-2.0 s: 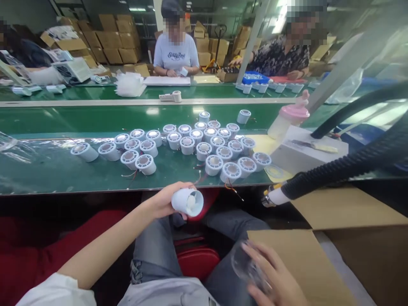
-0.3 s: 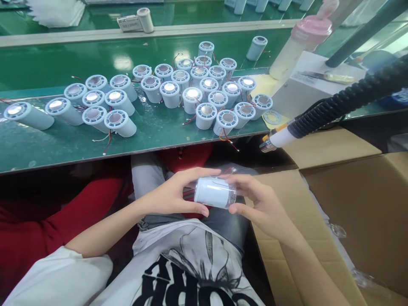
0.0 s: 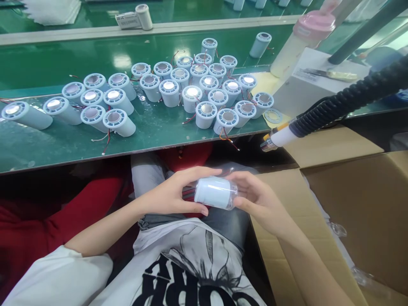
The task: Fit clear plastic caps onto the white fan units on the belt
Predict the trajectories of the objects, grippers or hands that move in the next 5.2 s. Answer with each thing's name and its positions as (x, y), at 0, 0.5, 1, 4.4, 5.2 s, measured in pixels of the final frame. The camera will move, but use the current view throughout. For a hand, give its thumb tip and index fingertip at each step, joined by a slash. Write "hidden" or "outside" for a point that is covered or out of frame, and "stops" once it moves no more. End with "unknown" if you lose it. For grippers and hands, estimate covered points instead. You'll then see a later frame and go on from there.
white fan unit: (213, 193) (214, 195) (220, 199) (216, 37) (216, 37)
white fan unit: (205, 114) (205, 114) (205, 114) (186, 168) (205, 184)
clear plastic cap: hidden hidden hidden (291, 207) (222, 188)
left hand: (208, 216)/(221, 172) (207, 219)/(223, 174) (206, 221)/(229, 181) (190, 144)/(192, 160) (214, 206)/(213, 173)
right hand: (230, 197)/(226, 181) (233, 182)/(227, 186) (233, 175)/(222, 197) (302, 195)/(277, 182) (220, 186)/(221, 194)

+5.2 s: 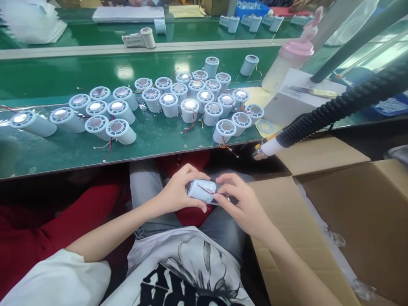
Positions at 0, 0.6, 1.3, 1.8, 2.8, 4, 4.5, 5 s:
white fan unit: (201, 191) (208, 194) (212, 202) (252, 167) (251, 160) (233, 202) (231, 203) (231, 205)
clear plastic cap: (218, 195) (218, 196) (222, 204) (252, 175) (249, 168) (238, 206) (238, 208) (238, 211)
left hand: (210, 213)/(210, 180) (210, 209)/(213, 179) (206, 227)/(220, 184) (250, 167)/(251, 151) (258, 161)/(255, 145) (217, 228)/(236, 185) (214, 229)/(238, 187) (212, 229)/(238, 190)
right hand: (216, 193)/(217, 201) (218, 213)/(217, 193) (226, 218)/(226, 191) (248, 182)/(257, 172) (250, 175)/(253, 167) (244, 216)/(241, 192) (245, 196)/(236, 197) (239, 186)/(231, 223)

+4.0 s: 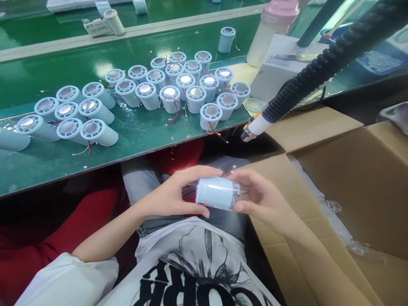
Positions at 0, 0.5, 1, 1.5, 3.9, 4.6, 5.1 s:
white fan unit: (215, 193) (215, 194) (215, 196) (213, 188) (197, 34) stops
white fan unit: (210, 116) (210, 116) (210, 116) (210, 116) (195, 167) (205, 180) (215, 186)
left hand: (208, 219)/(223, 173) (206, 221)/(224, 175) (205, 221)/(224, 179) (213, 204)/(217, 171) (198, 139)/(202, 152) (215, 191)/(213, 167) (214, 204)/(221, 171)
right hand: (233, 204)/(229, 179) (232, 183)/(227, 184) (229, 173)/(223, 212) (228, 201)/(227, 185) unknown

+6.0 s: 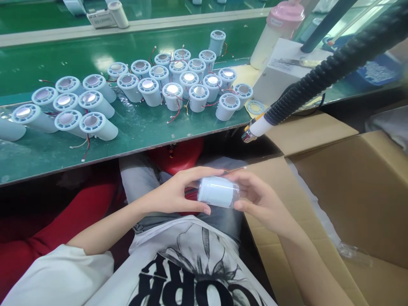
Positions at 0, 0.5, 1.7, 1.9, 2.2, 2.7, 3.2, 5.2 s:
white fan unit: (216, 192) (223, 165) (215, 189) (216, 193) (217, 194) (216, 196) (217, 198) (204, 37)
clear plastic cap: (227, 194) (236, 170) (236, 190) (238, 194) (238, 196) (237, 199) (237, 201) hidden
left hand: (211, 215)/(225, 171) (225, 170)/(227, 143) (219, 207)/(232, 169) (219, 214)/(234, 171) (215, 217)/(235, 172) (213, 220)/(234, 175) (214, 220)/(235, 181) unknown
right hand: (232, 202)/(228, 180) (237, 179)/(242, 166) (238, 204)/(238, 182) (242, 204)/(238, 182) (242, 195)/(237, 182) (246, 182)/(231, 187) (236, 178)/(223, 204) unknown

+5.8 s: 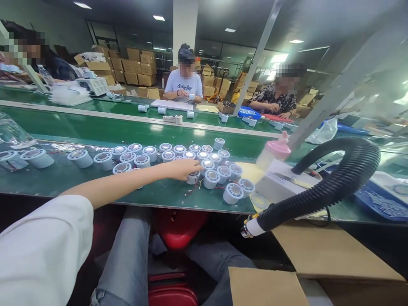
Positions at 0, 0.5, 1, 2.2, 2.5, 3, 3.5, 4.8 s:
white fan unit: (193, 176) (178, 251) (202, 265) (209, 285) (210, 286) (211, 290) (211, 291) (226, 282)
clear plastic cap: hidden (211, 267) (219, 277) (219, 293) (221, 294) (223, 300) (224, 301) (238, 293)
left hand: (187, 178)/(201, 173) (188, 225)/(190, 240) (205, 298)/(213, 254) outside/(222, 261) outside/(222, 262) outside/(224, 267) outside/(222, 266) outside/(234, 256)

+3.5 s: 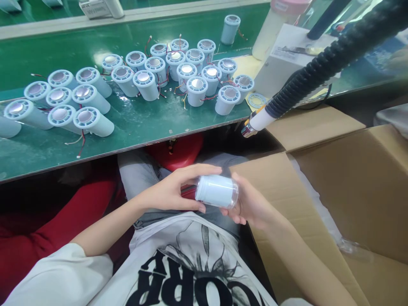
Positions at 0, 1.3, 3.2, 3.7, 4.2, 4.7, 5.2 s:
white fan unit: (214, 191) (226, 181) (209, 16) stops
white fan unit: (146, 85) (146, 85) (146, 85) (143, 96) (173, 146) (198, 180) (207, 183)
clear plastic cap: (227, 193) (240, 184) hidden hidden hidden hidden hidden
left hand: (203, 214)/(221, 171) (221, 201)/(232, 159) (148, 36)/(139, 43) (153, 106)/(150, 92) (173, 136)/(172, 138) (205, 178)/(208, 176) (208, 203)/(217, 168)
right hand: (226, 170)/(216, 199) (236, 201)/(242, 179) unknown

